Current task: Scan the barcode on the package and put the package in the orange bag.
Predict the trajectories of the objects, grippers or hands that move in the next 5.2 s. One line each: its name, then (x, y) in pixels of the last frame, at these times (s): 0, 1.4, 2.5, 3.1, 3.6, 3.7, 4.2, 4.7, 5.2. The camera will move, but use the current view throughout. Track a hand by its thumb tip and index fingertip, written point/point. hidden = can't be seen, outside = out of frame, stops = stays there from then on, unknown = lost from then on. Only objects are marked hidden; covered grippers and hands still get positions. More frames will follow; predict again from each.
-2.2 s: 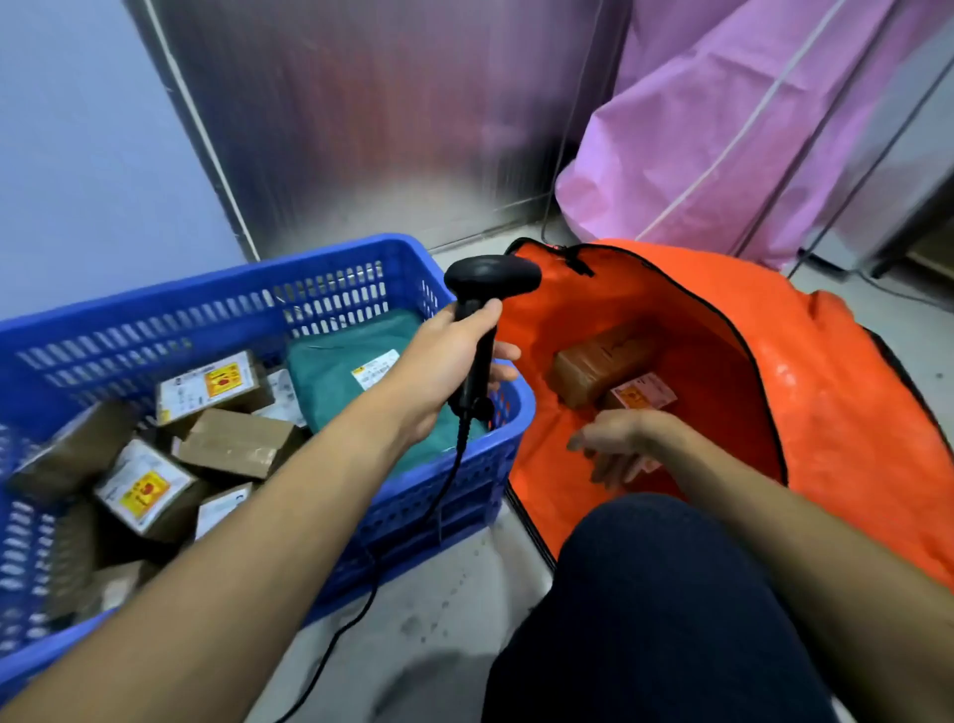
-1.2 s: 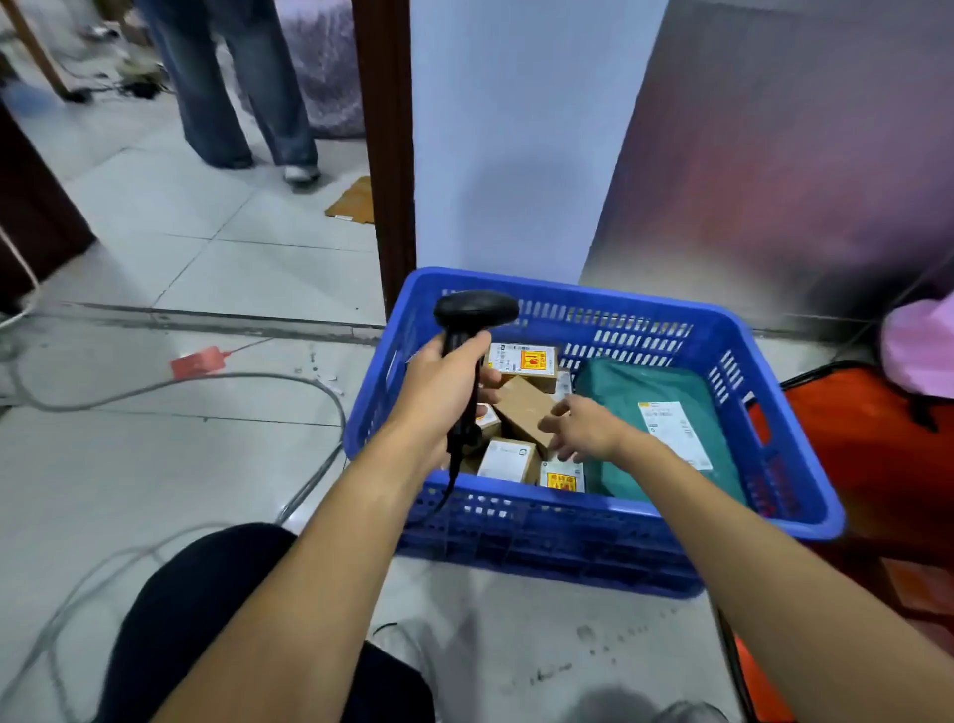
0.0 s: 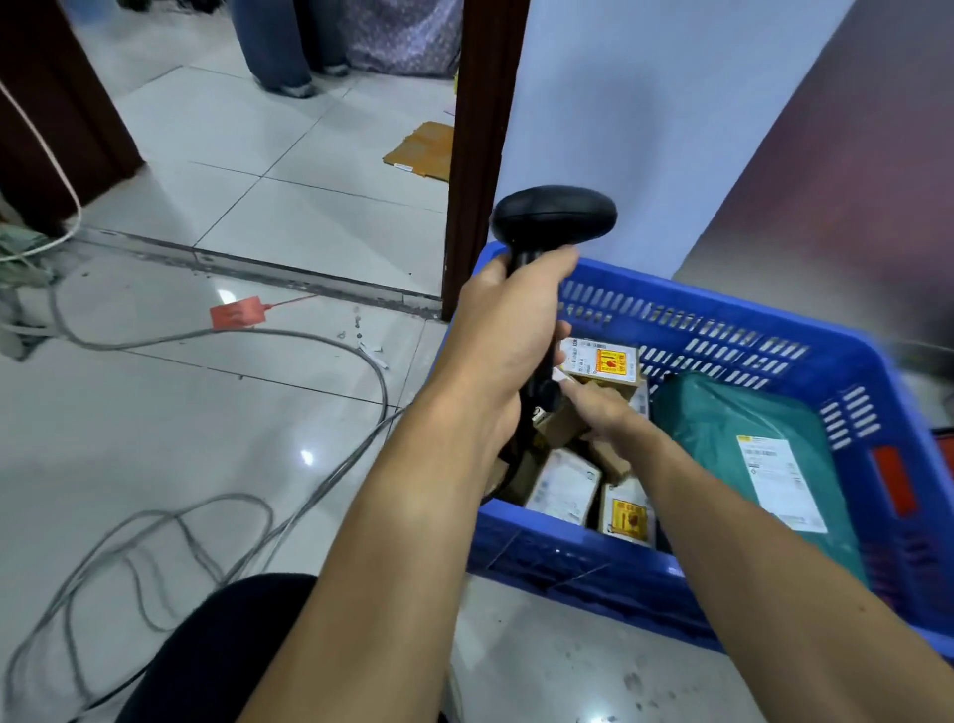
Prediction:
black barcode scanner: (540, 291) (707, 475) (729, 474) (726, 486) (715, 473) (720, 465) outside outside (944, 455)
cardboard box with yellow fragile sticker: (563, 410) (902, 431) (871, 434) (866, 433) (901, 435) (934, 439) outside outside outside
left hand: (573, 248)/(573, 273) (762, 463)/(742, 491) (804, 466)/(774, 496) (792, 478)/(774, 513) (783, 466)/(766, 491) (784, 458)/(772, 478) outside outside outside
right hand: (552, 382)/(560, 404) (893, 503)/(885, 486) (862, 493)/(867, 470) (860, 489)/(870, 469) (891, 491)/(887, 468) (922, 495)/(914, 471) outside outside outside

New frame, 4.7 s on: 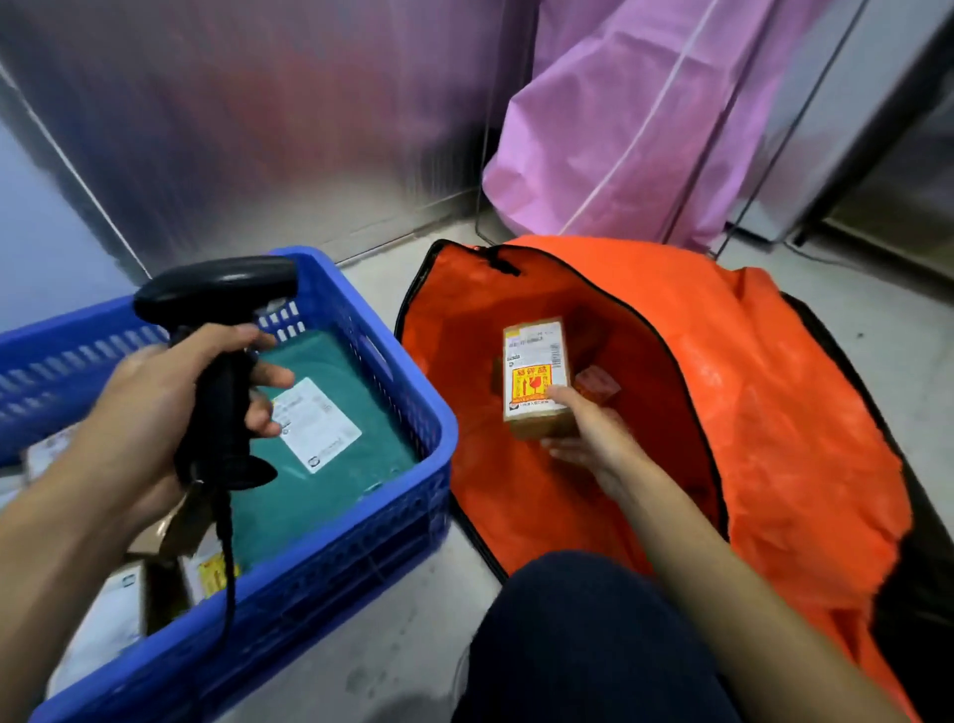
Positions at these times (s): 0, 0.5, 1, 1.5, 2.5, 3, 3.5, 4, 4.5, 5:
black barcode scanner: (219, 358) (272, 349) (239, 346) outside outside outside outside outside outside outside
cardboard box with yellow fragile sticker: (537, 376) (541, 341) (531, 339) stops
brown cardboard box with white label: (176, 525) (176, 525) (176, 525) (176, 525) (139, 496) (140, 490) (118, 449) (32, 510) (99, 453) (157, 479)
left hand: (252, 321)/(273, 336) (301, 314)/(317, 332) (270, 315)/(276, 327) outside outside outside outside outside outside outside
right hand: (546, 390)/(541, 400) (548, 339)/(541, 353) (504, 344)/(503, 358) (293, 261)/(308, 296) (150, 543)/(142, 489) (92, 554)/(144, 467) (34, 435)/(78, 461) outside (38, 476)/(133, 365) (83, 404)/(163, 402)

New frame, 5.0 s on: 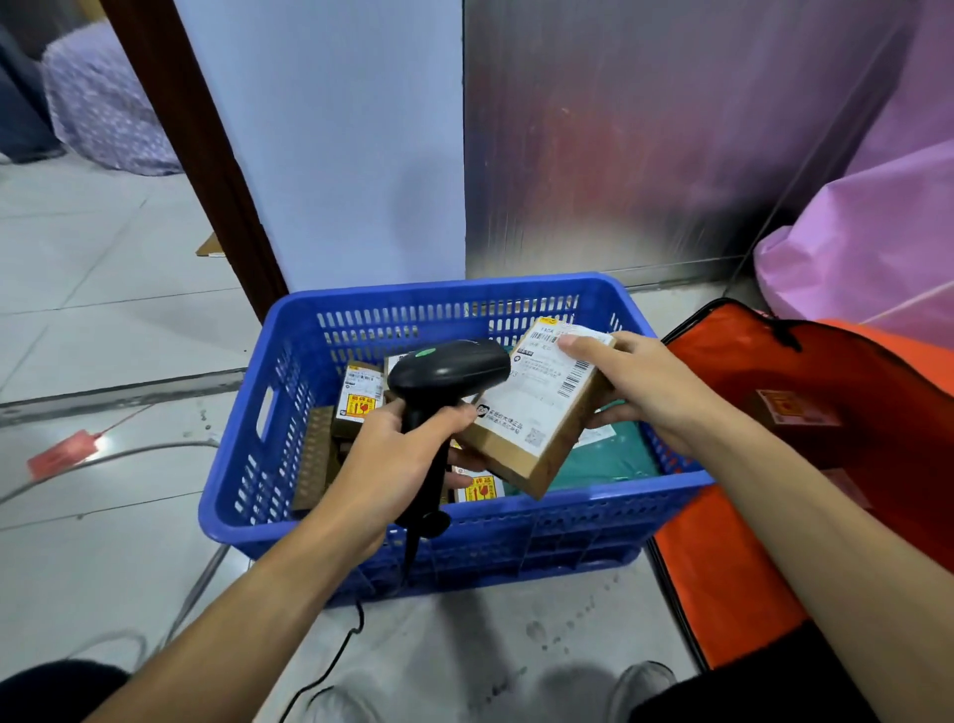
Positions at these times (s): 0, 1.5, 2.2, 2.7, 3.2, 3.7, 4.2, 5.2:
black barcode scanner: (435, 420) (419, 418) (421, 421) (464, 395) (658, 401) (691, 393) (713, 406) (410, 352)
brown cardboard box with white label: (537, 402) (564, 392) (571, 393) (669, 370) outside (867, 477) (886, 506) (886, 506)
left hand: (469, 407)/(468, 408) (448, 415)/(445, 435) (450, 417)/(444, 438) (498, 383)/(502, 407) (704, 383)/(693, 406) (704, 373)/(708, 390) (730, 385)/(726, 408) (425, 319)/(448, 337)
right hand: (560, 342)/(571, 356) (558, 404)/(600, 375) (562, 402)/(602, 378) (616, 363)/(600, 365) (869, 425)/(821, 433) (845, 494)/(821, 503) (848, 498)/(833, 502) (591, 362)/(597, 374)

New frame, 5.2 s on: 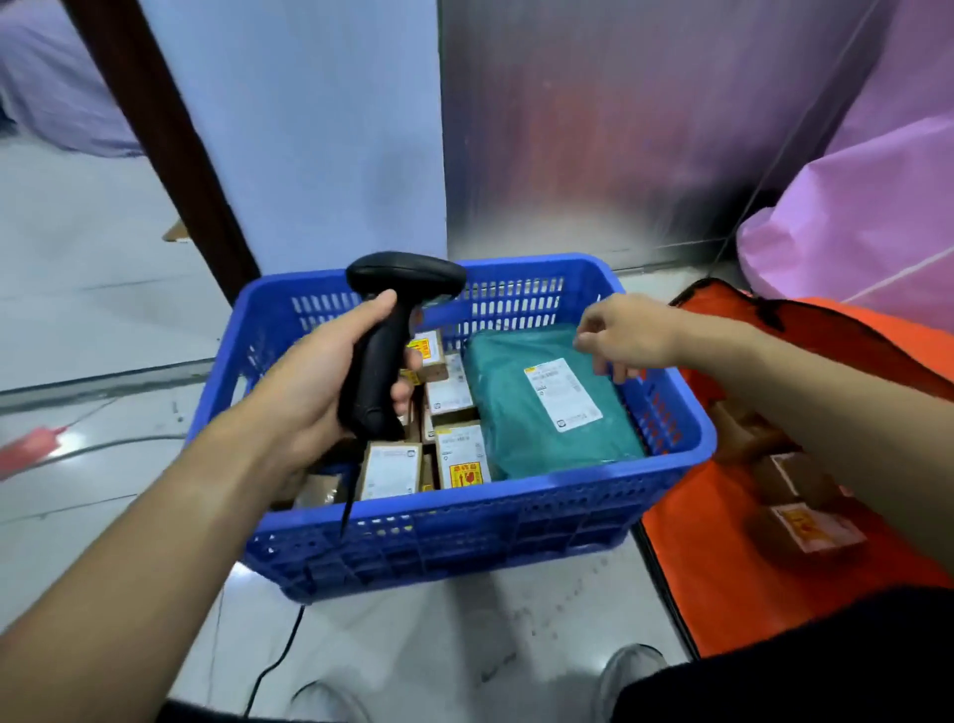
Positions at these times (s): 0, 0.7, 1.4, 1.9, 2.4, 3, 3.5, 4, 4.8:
black barcode scanner: (388, 331) (302, 357) (273, 340) (289, 312) (392, 290) (377, 311) (388, 320) (393, 317) (558, 295)
brown cardboard box with white label: (392, 471) (392, 471) (391, 487) (495, 291) (564, 258) (556, 292) (565, 293) (580, 286) (852, 362)
left hand: (402, 294)/(428, 315) (319, 342)/(331, 350) (290, 322)/(307, 327) (304, 290)/(327, 302) (428, 265)/(430, 283) (417, 290)/(410, 315) (428, 295)/(417, 324) (433, 292)/(431, 316) (582, 257)/(603, 287)

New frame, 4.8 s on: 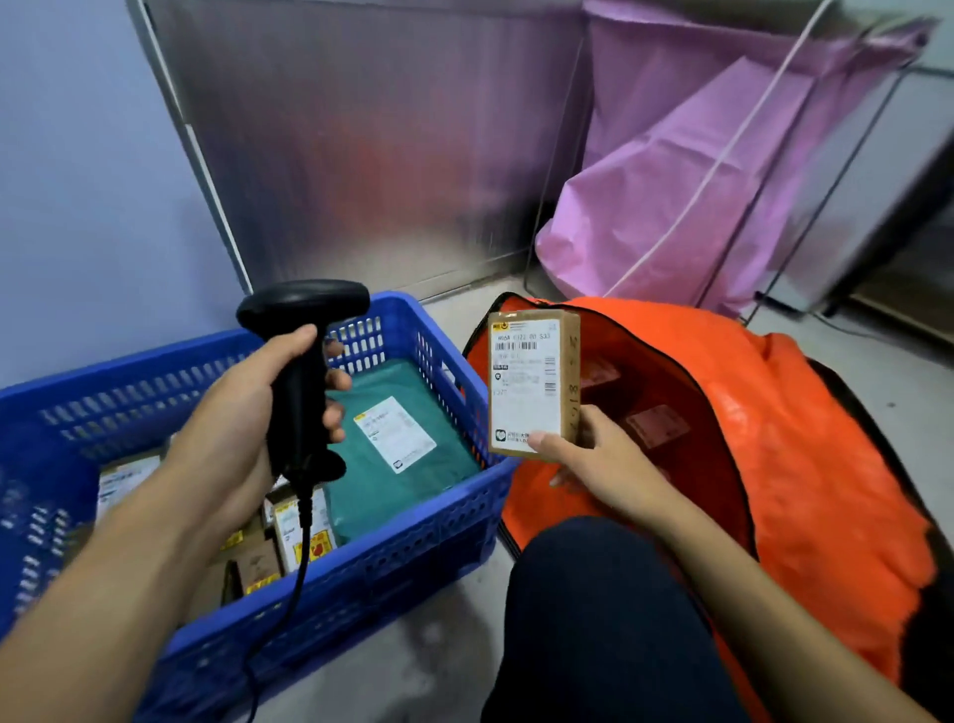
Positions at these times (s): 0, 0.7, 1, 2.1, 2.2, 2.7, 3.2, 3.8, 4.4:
black barcode scanner: (301, 365) (369, 389) (351, 397) (523, 421) (515, 418) (512, 421) (499, 421) (404, 381) (78, 461)
brown cardboard box with white label: (534, 382) (601, 453) (612, 464) (631, 446) (633, 439) (638, 443) (638, 443) hidden hidden
small cardboard box with fragile sticker: (610, 485) (610, 485) (610, 485) (610, 485) (610, 485) (642, 465) (666, 459) stops
left hand: (313, 323)/(350, 345) (385, 351)/(408, 371) (366, 359)/(393, 381) (540, 402)/(539, 429) (528, 400)/(529, 425) (523, 398)/(526, 427) (511, 399)/(515, 427) (428, 353)/(425, 388) (89, 424)/(115, 471)

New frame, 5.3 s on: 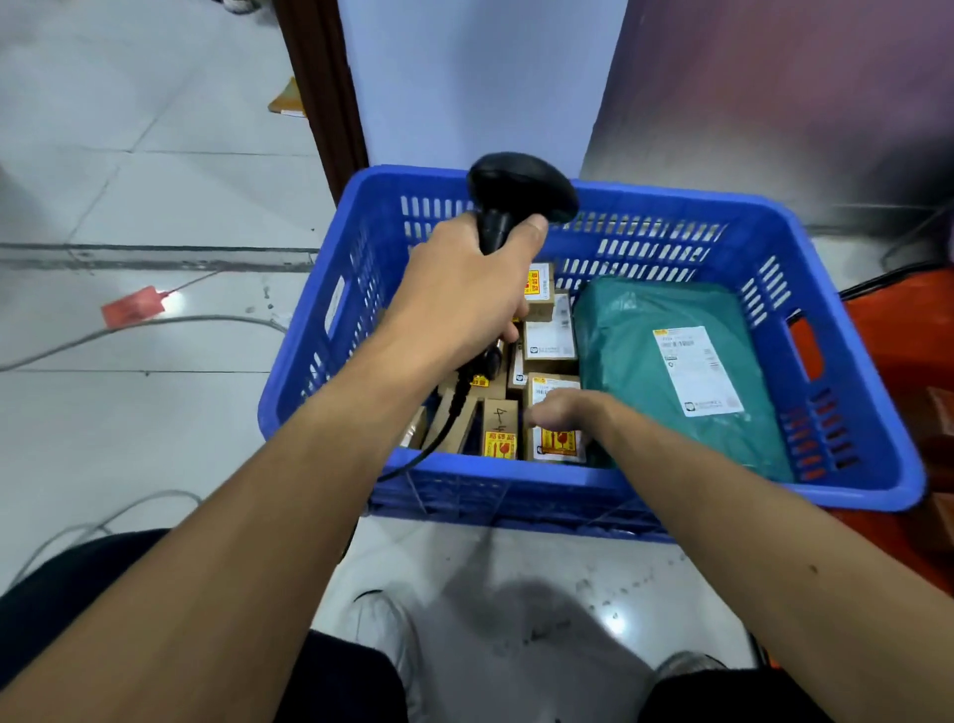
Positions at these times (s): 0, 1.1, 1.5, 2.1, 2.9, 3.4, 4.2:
black barcode scanner: (507, 246) (507, 220) (533, 229) (564, 246) (582, 310) (595, 323) (578, 282)
cardboard box with two yellow fragile stickers: (555, 419) (528, 413) (545, 370) (794, 255) (786, 290) (790, 302) (777, 308)
left hand: (539, 211)/(530, 248) (540, 177)/(536, 229) (567, 195)/(555, 238) (635, 237)/(630, 257) (652, 302)/(626, 334) (665, 318)/(635, 345) (647, 272)/(630, 294)
right hand: (531, 414)/(542, 406) (512, 424)/(545, 416) (534, 387)/(556, 386) (777, 281)/(782, 268) (769, 309)/(833, 300) (772, 321)/(841, 312) (776, 328)/(836, 316)

